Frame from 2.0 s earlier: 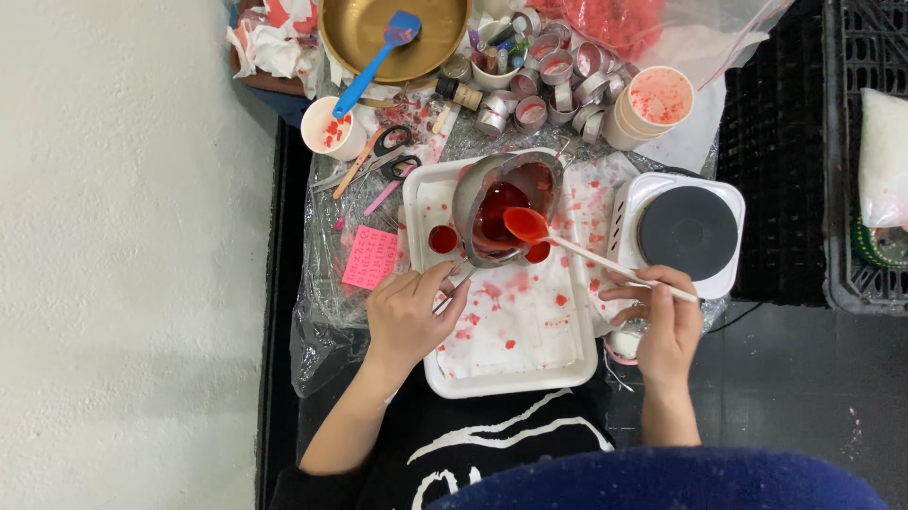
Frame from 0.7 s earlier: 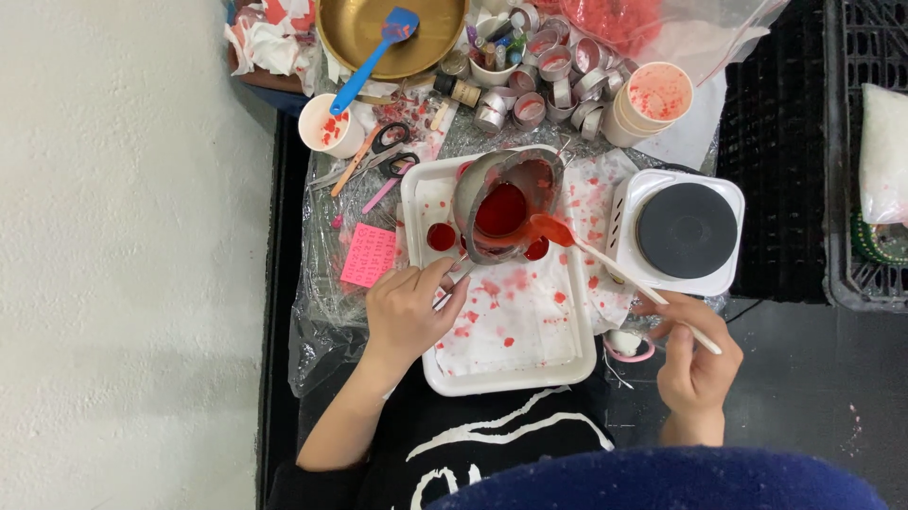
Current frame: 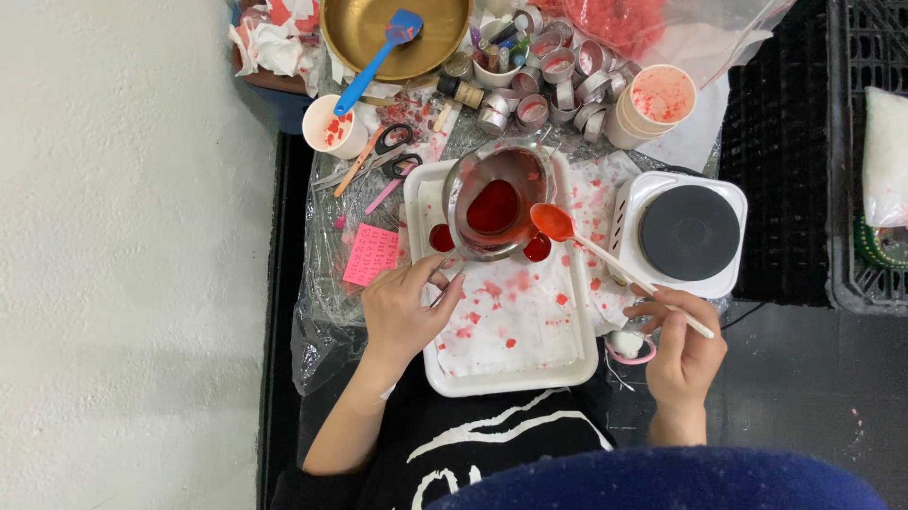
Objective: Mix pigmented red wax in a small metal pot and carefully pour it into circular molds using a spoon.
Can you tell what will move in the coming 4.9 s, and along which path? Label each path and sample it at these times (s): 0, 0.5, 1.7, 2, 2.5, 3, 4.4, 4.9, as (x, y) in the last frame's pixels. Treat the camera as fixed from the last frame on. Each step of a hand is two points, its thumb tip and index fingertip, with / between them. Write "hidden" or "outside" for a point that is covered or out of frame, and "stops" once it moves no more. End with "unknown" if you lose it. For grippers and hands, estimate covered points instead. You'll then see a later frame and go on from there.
small metal melting pot: (498, 200) (483, 199) (395, 213) (393, 213) (393, 214) (395, 214) (389, 212) (388, 211)
long white plastic spoon: (621, 269) (598, 258) (474, 233) (504, 235) (517, 241) (517, 248) (532, 253) (547, 253)
left hand: (459, 276)/(443, 260) (444, 278)/(429, 267) (374, 290)/(358, 283) stops
right hand: (676, 309)/(663, 295) (655, 296)/(642, 282) (535, 237)/(515, 232) (566, 245)/(547, 239) (574, 260)/(556, 253) (571, 277)/(552, 265) (587, 261)/(570, 255) (609, 263)/(592, 259)

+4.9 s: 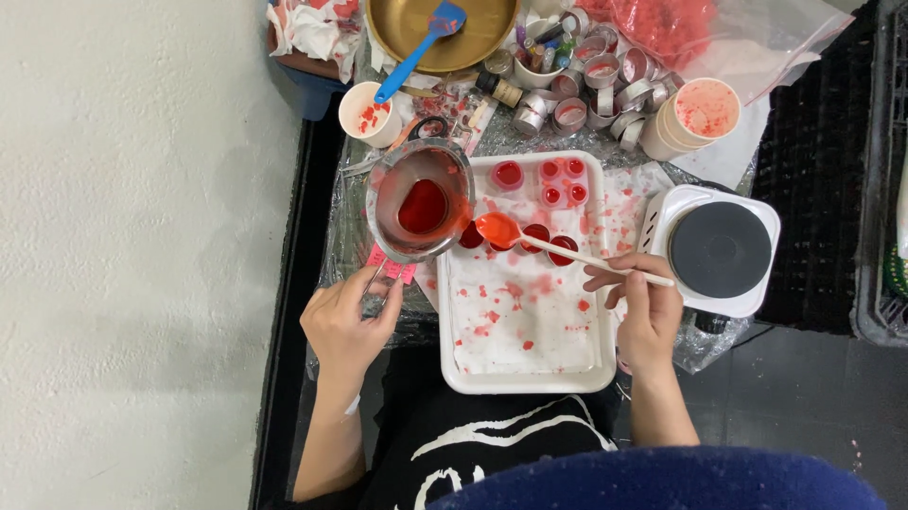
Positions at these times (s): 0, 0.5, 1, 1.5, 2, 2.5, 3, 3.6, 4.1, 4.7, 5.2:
small metal melting pot: (420, 200) (459, 201) (465, 202) (467, 201) (464, 199) (467, 200) (471, 196) (503, 196) (511, 196) stops
long white plastic spoon: (573, 255) (547, 230) (535, 235) (587, 241) (591, 253) (593, 251) (593, 248) (597, 238) (573, 247) (620, 271) (622, 275)
left hand: (394, 278)/(378, 271) (426, 277)/(410, 265) (430, 278)/(415, 264) (433, 275)/(417, 261) (432, 274)/(417, 256) (431, 276)/(417, 260) (434, 273)/(421, 256) (458, 268)/(445, 262) (465, 269)/(455, 261) stops
right hand: (636, 270)/(618, 264) (599, 263)/(585, 246) (595, 242)/(578, 237) (648, 260)/(630, 250) (651, 280)/(634, 267) (652, 281)/(636, 265) (658, 272)/(639, 260) (651, 283)/(639, 265) (630, 268)/(613, 259) (678, 303)/(666, 288) (679, 312)/(666, 298)

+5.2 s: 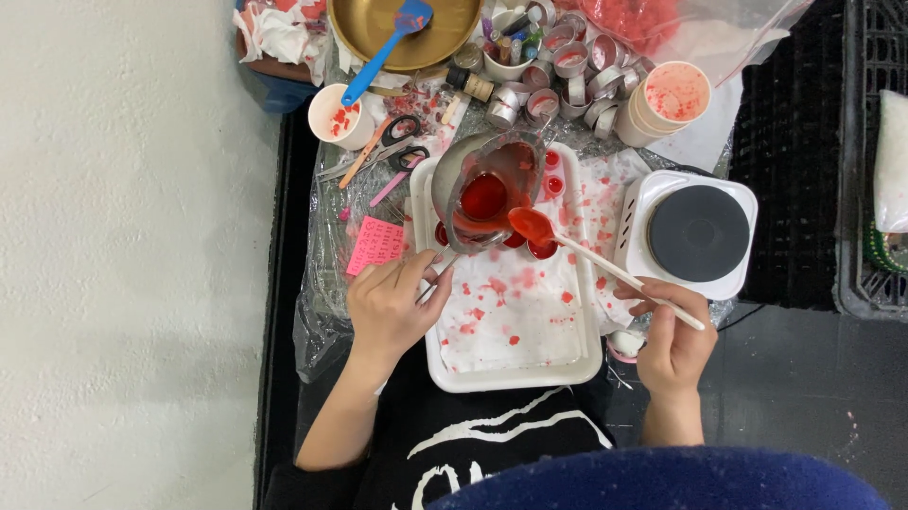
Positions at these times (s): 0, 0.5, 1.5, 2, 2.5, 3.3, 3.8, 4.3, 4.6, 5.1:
small metal melting pot: (488, 191) (485, 193) (519, 200) (523, 203) (525, 203) (522, 201) (527, 203) (530, 205) (527, 205) (524, 201)
long white plastic spoon: (606, 265) (606, 262) (594, 236) (585, 253) (635, 276) (624, 286) (623, 277) (598, 247) (587, 254) (631, 265)
left hand: (447, 267)/(434, 258) (444, 269)/(431, 260) (469, 275)/(461, 259) stops
right hand: (665, 299)/(651, 286) (664, 301)/(650, 285) (633, 280)/(624, 265) (643, 278)/(628, 266) (694, 313)/(680, 298) (673, 332)/(658, 316) (672, 327)/(657, 309) (640, 292)/(628, 275) (642, 279)/(628, 269) (690, 301)/(675, 287)

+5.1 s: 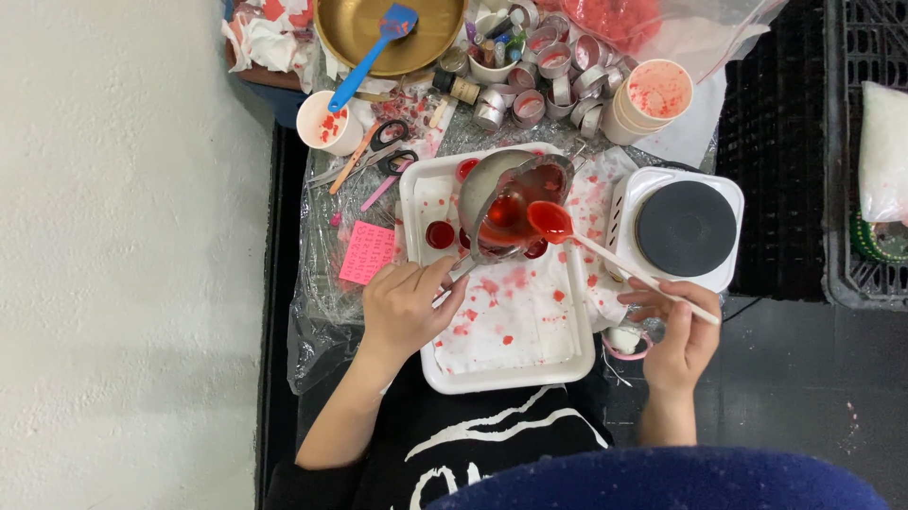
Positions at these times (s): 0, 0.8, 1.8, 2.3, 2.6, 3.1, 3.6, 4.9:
small metal melting pot: (514, 204) (514, 204) (429, 198) (391, 208) (390, 209) (398, 212) (402, 212) (407, 214)
long white plastic spoon: (623, 265) (622, 278) (530, 229) (466, 214) (463, 225) (516, 237) (517, 258) (471, 238)
left hand: (460, 276)/(452, 263) (460, 276)/(452, 263) (392, 277)/(375, 269) (367, 286)/(351, 283) (368, 288)/(352, 284) (376, 288)/(358, 283) stops
right hand: (682, 299)/(667, 285) (674, 322)/(662, 304) (590, 260)/(572, 245) (518, 238)/(502, 232) (522, 225)/(505, 224) (577, 257)/(561, 247) (569, 292)/(552, 280) (518, 265)/(509, 259)

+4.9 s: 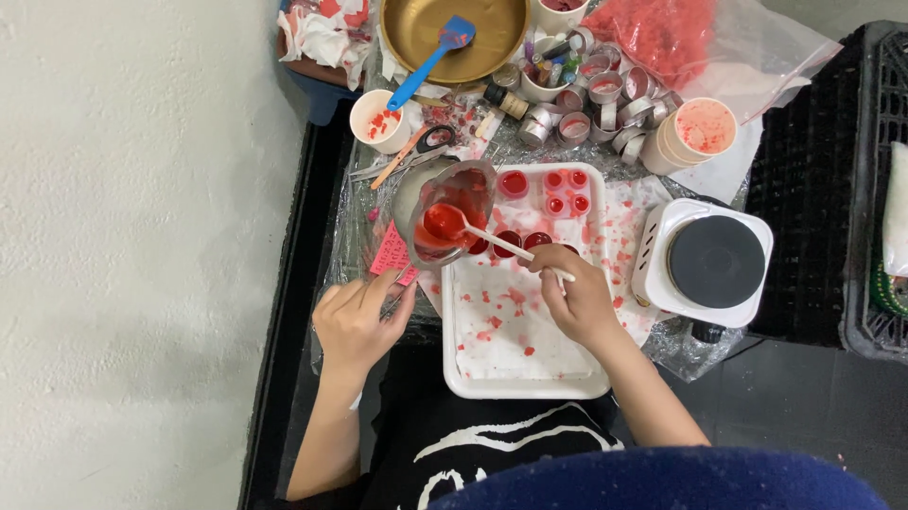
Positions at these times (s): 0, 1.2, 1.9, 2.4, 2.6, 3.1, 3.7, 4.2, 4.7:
small metal melting pot: (444, 211) (438, 213) (437, 212) (437, 211) (436, 210) (473, 207) (493, 208) (507, 211) (506, 211)
long white plastic spoon: (499, 242) (547, 263) (545, 266) (549, 265) (555, 259) (554, 247) (570, 248) (594, 248) (600, 250)
left hand: (409, 281)/(395, 274) (405, 284)/(391, 276) (402, 282)/(389, 275) (402, 282)/(389, 275) (402, 281)/(389, 274) (431, 277)/(416, 266) (442, 278)/(435, 275) (443, 279)/(438, 272) (429, 284)/(437, 273)
right hand: (542, 273)/(535, 266) (597, 298)/(581, 287) (590, 308)/(576, 296) (598, 306)/(580, 294) (605, 299)/(587, 288) (597, 289)/(584, 268) (607, 280)/(590, 259) (637, 263)/(616, 258) (643, 263)/(624, 257)

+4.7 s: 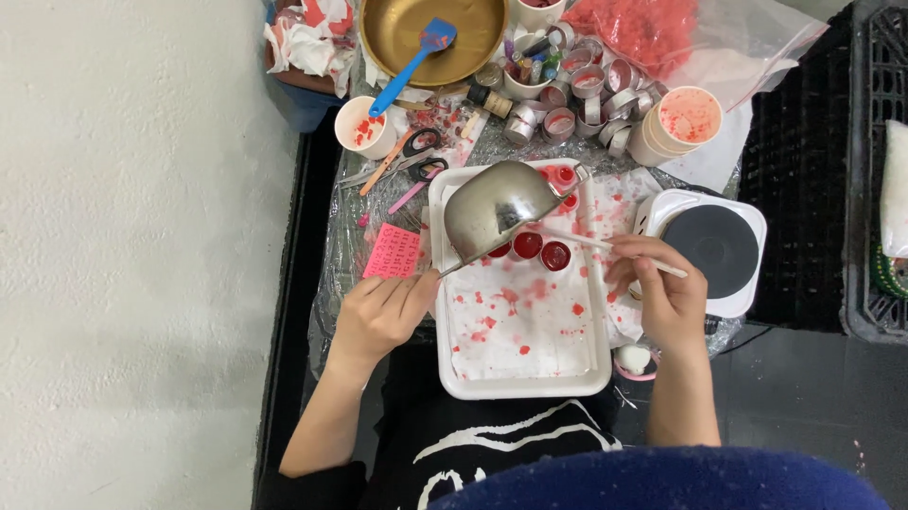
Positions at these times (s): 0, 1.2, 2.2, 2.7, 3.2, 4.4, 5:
small metal melting pot: (498, 208) (491, 210) (477, 203) (457, 196) (448, 194) (440, 193) (482, 266)
long white plastic spoon: (596, 244) (599, 256) (596, 259) (595, 265) (592, 267) (597, 264) (616, 280)
left hand: (423, 284)/(430, 273) (430, 283)/(421, 275) (426, 275)/(413, 264) (415, 273)/(396, 257) (413, 273)/(392, 258) (410, 275)/(388, 262) (433, 339)/(426, 317)
right hand: (640, 256)/(620, 250) (654, 275)/(633, 269) (650, 283)/(630, 275) (652, 287)/(630, 279) (648, 289)/(627, 283) (665, 276)/(640, 269) (697, 301)/(669, 294)

